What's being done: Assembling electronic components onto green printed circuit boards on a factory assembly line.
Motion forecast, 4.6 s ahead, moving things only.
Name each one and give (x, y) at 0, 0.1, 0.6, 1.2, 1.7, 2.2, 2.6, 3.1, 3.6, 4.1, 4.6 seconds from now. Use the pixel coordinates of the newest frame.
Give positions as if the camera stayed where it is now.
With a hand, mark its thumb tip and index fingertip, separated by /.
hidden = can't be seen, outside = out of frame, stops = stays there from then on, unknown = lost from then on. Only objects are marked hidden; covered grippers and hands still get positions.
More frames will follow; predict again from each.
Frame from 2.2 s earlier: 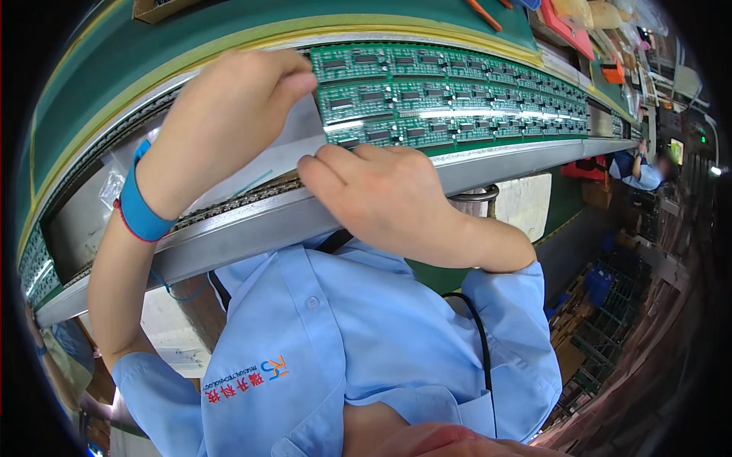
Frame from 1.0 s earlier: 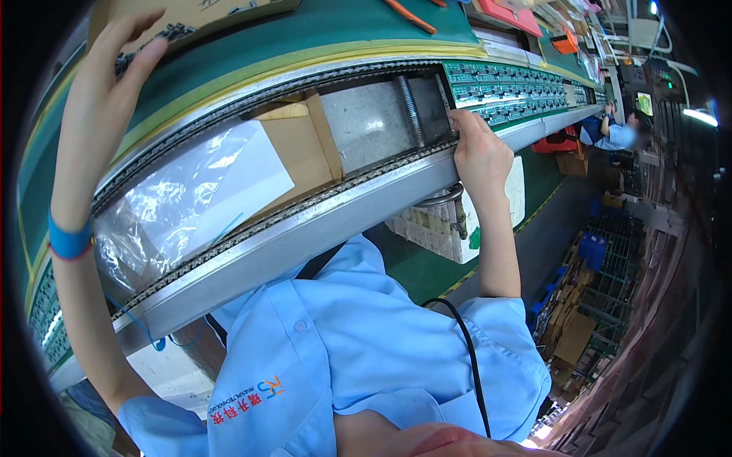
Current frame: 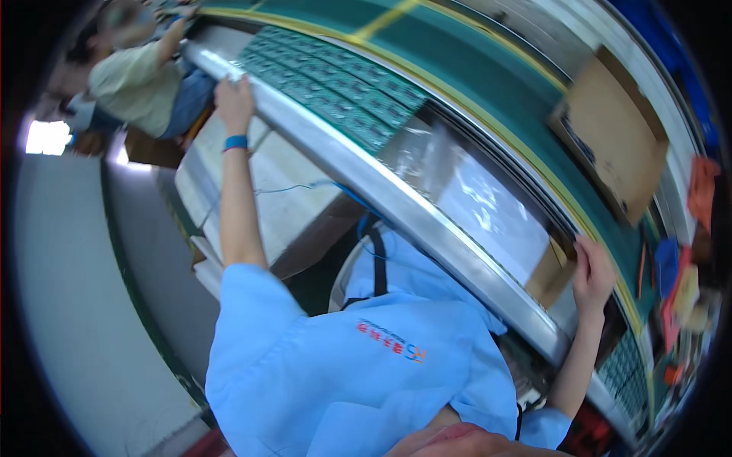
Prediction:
green circuit board panel: (366, 101) (366, 101) (396, 101) (452, 177) (507, 186) (390, 96) stops
green circuit board panel: (286, 63) (314, 55) (314, 52) (311, 126) (336, 131) (247, 171) stops
handful of small black capacitors: hidden hidden hidden hidden (514, 41) hidden hidden hidden (518, 87) (517, 104) (560, 100)
left hand: (239, 78)/(222, 75) (275, 64)/(259, 63) (283, 45)/(269, 43) (269, 155)/(250, 132) (302, 195)/(277, 152) (427, 41)/(399, 24) (440, 27)/(435, 17) outside outside (405, 44)/(422, 54) (397, 48)/(409, 57)
right hand: (581, 246)/(579, 236) (593, 271)/(592, 262) (599, 258)/(598, 250) (537, 92)/(539, 74) (505, 48)/(500, 43) (487, 8)/(476, 10) outside (503, 27)/(482, 28) (483, 98)/(481, 88) (482, 99)/(480, 85) (512, 103)/(504, 76)

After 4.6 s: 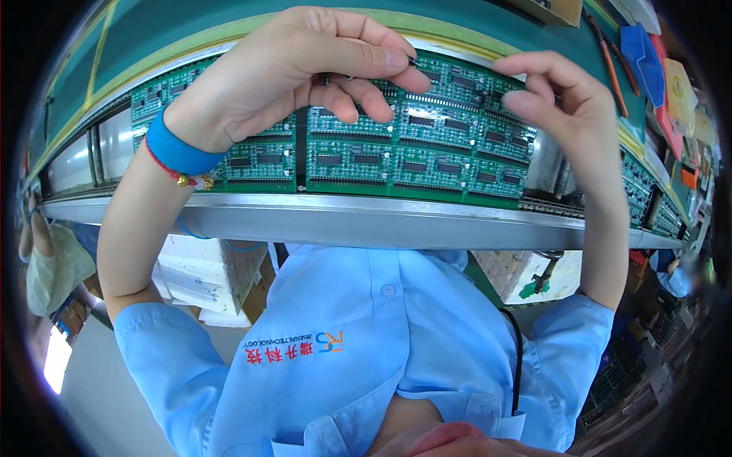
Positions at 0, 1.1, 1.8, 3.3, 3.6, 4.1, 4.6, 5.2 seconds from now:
handful of small black capacitors: (326, 79) hidden (258, 82) (367, 77) hidden hidden hidden hidden
handful of small black capacitors: (556, 98) hidden (527, 54) hidden (579, 61) (553, 49) (532, 84) (523, 102)
left hand: (389, 48)/(401, 57) (375, 31)/(351, 34) (290, 16)/(321, 31) (404, 88)/(398, 72) (403, 99)/(408, 85) (402, 100)/(410, 87) (365, 62)/(394, 65) (353, 73)/(381, 78)
right hand: (507, 101)/(499, 75) (603, 39)/(576, 26) (535, 63)/(536, 55) (573, 26)/(554, 16) (598, 19)/(557, 15) (552, 37)/(537, 41) (541, 91)/(538, 70) (534, 103)/(535, 97)

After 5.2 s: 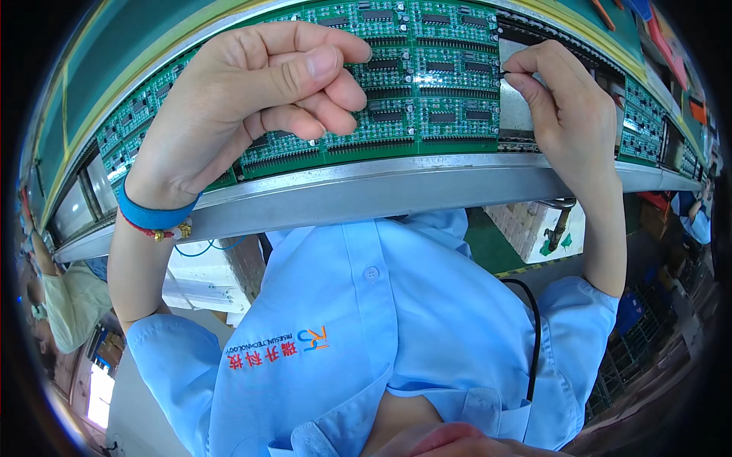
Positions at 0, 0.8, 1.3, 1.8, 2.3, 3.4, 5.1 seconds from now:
handful of small black capacitors: hidden hidden hidden hidden hidden (247, 109) (232, 146)
left hand: (330, 45)/(359, 53) (295, 87)/(297, 77) (285, 87)/(292, 71) (283, 89)/(296, 76) (289, 90)/(300, 77) (246, 61)/(299, 50) (284, 133)/(281, 120)
right hand: (516, 75)/(516, 68) (558, 69)/(550, 54) (565, 48)/(547, 35) (567, 51)/(538, 52) (522, 75)/(499, 56) (447, 122)/(426, 108) outside

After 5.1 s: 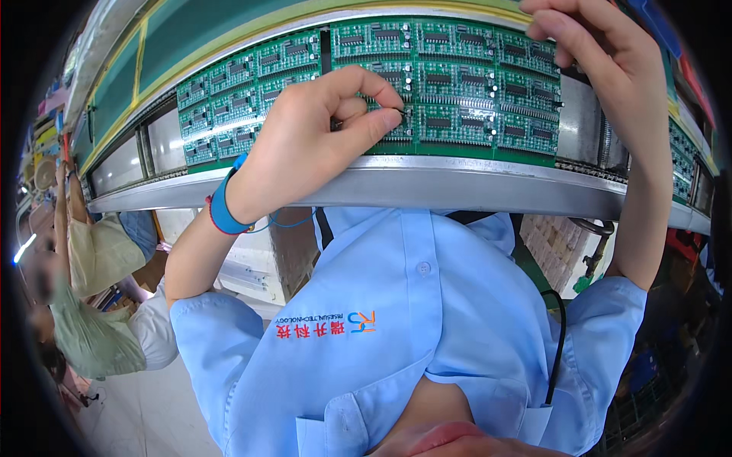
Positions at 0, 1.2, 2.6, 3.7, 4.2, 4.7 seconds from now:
green circuit board panel: (456, 86) (456, 86) (450, 89) (602, 114) (626, 128) (653, 141)
green circuit board panel: (234, 105) (234, 105) (234, 105) (234, 105) (234, 105) (287, 93)
left hand: (388, 121)/(384, 110) (392, 134)/(408, 123) (205, 40)/(219, 21) unknown
right hand: (545, 22)/(539, 25) (572, 132)/(558, 115) (541, 166)/(523, 141) (610, 194)/(610, 147) (624, 205)/(625, 153) (653, 205)/(661, 165)

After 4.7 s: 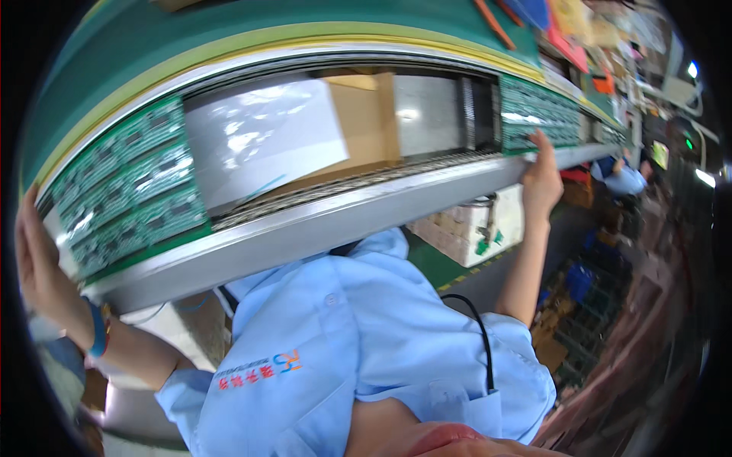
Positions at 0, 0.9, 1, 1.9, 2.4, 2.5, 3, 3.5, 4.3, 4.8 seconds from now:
green circuit board panel: (531, 115) (562, 126) stops
green circuit board panel: (163, 172) (244, 137) (232, 143) (259, 141) stops
small black capacitor: hidden hidden hidden hidden hidden hidden hidden hidden (406, 45) (389, 60)
right hand: (539, 166)/(541, 132) (376, 11)/outside (328, 7)/outside (391, 7)/outside (375, 23)/(362, 20) (367, 33)/(353, 27) (352, 32)/(335, 57) (378, 38)/(357, 50) (405, 64)/(373, 42) (394, 73)/(378, 60)

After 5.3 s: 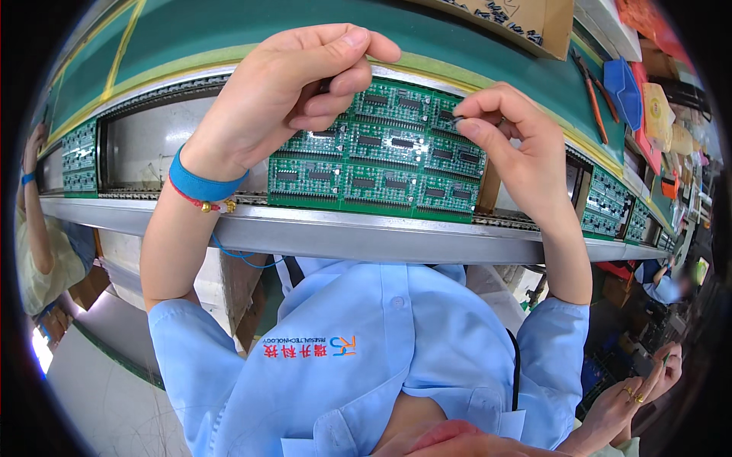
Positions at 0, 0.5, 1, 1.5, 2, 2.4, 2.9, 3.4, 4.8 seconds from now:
handful of small black capacitors: (325, 86) (333, 90) hidden hidden hidden hidden hidden (327, 62) (335, 70)
small black capacitor: (457, 120) (428, 111) (416, 116) hidden hidden hidden hidden hidden hidden
left hand: (365, 29)/(391, 58) (364, 38)/(396, 56) (387, 60)/(410, 78) (341, 94)/(352, 104) (341, 93)/(334, 83) (341, 98)/(332, 94) (344, 99)/(337, 93) (327, 56)/(346, 52) (330, 73)/(362, 56)
right hand: (462, 125)/(463, 115) (446, 115)/(447, 106) (500, 22)/(498, 10) outside (515, 38)/(498, 23) (517, 99)/(508, 85) (513, 123)/(505, 113) (500, 134)/(498, 124) outside

